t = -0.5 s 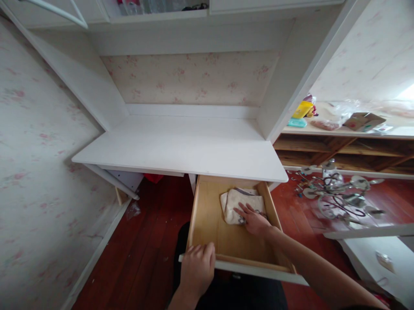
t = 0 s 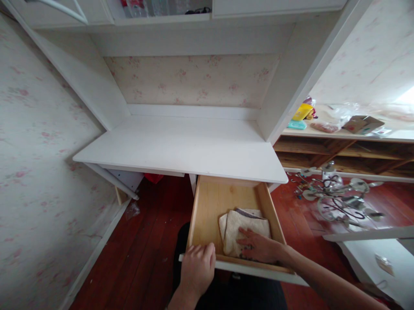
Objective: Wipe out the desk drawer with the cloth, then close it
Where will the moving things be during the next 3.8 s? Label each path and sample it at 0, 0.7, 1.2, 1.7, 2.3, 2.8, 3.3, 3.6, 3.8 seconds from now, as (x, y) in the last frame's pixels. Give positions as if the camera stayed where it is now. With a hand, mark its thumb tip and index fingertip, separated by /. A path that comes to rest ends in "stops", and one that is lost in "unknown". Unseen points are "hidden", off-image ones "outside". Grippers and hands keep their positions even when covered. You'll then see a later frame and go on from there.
cream patterned cloth: (232, 212) (217, 222) (218, 228) (217, 227) (214, 217) (216, 201) (227, 199) (242, 201) (243, 215)

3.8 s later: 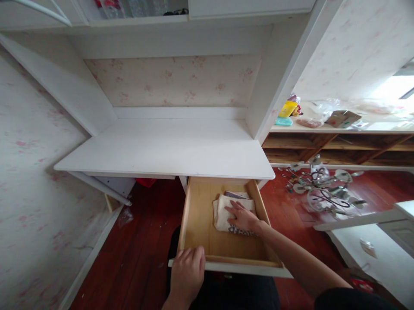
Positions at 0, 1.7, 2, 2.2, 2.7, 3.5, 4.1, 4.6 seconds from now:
cream patterned cloth: (234, 214) (223, 197) (233, 198) (229, 198) (220, 199) (206, 199) (231, 198) (236, 225)
right hand: (231, 221)/(226, 208) (216, 201)/(213, 192) (227, 203)/(225, 192) unknown

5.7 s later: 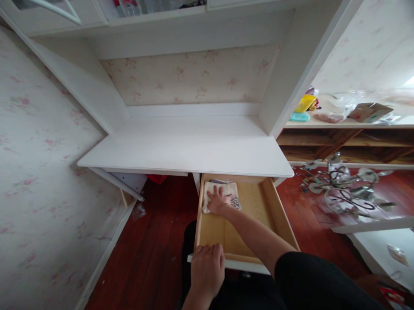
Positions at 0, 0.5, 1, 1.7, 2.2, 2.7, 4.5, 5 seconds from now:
cream patterned cloth: (221, 195) (247, 194) (237, 204) (221, 219) (222, 192) hidden (228, 194) (250, 214)
right hand: (209, 204)/(208, 193) (240, 202)/(236, 190) unknown

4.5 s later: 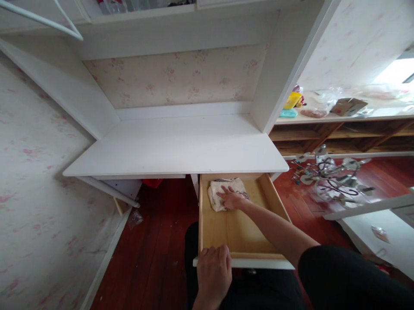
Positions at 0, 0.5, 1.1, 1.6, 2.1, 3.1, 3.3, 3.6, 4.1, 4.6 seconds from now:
cream patterned cloth: (227, 193) (250, 211) (226, 224) (220, 192) (227, 194) (205, 213) (198, 243) (215, 248) (292, 241) (291, 234)
left hand: (223, 251)/(226, 256) (224, 252)/(226, 258) (224, 252)/(226, 258) (223, 252)/(226, 258) (223, 252)/(227, 253) (226, 260)/(230, 261) (230, 279)/(234, 277) (228, 282)/(236, 279) (226, 246)/(229, 243) (226, 247)/(228, 244)
right hand: (223, 205)/(216, 196) (252, 229)/(241, 213) (224, 247)/(215, 238) (215, 201)/(207, 192) (230, 204)/(220, 191) (205, 226)/(193, 213) (206, 264)/(196, 254) (234, 266)/(227, 259) (316, 242)/(303, 238) (315, 254)/(284, 233)

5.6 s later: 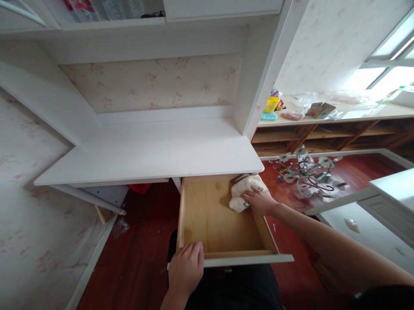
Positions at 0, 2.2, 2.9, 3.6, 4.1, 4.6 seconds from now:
cream patterned cloth: (247, 191) hidden (235, 191) (235, 184) (218, 178) (196, 188)
wooden desk drawer with white front: (224, 220) (216, 194) (214, 183) stops
left hand: (199, 248)/(202, 248) (199, 212)/(199, 208) (195, 182)/(198, 179) (169, 164)/(165, 161) stops

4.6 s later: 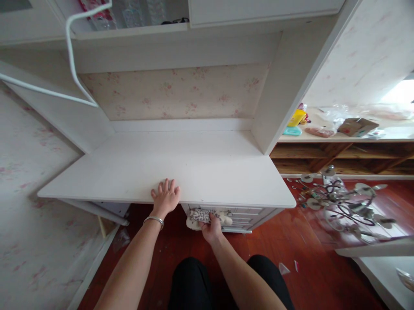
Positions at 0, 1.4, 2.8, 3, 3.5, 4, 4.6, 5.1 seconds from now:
cream patterned cloth: (206, 218) (212, 219) (242, 222) (257, 219) (206, 215) (215, 222) (190, 217) (247, 221)
right hand: (209, 212)/(210, 209) (215, 212)/(215, 208) (240, 216)/(241, 211) (254, 215)/(256, 209) (210, 210)/(208, 205) (214, 220)/(215, 218) (193, 213)/(191, 210) (243, 218)/(245, 212)

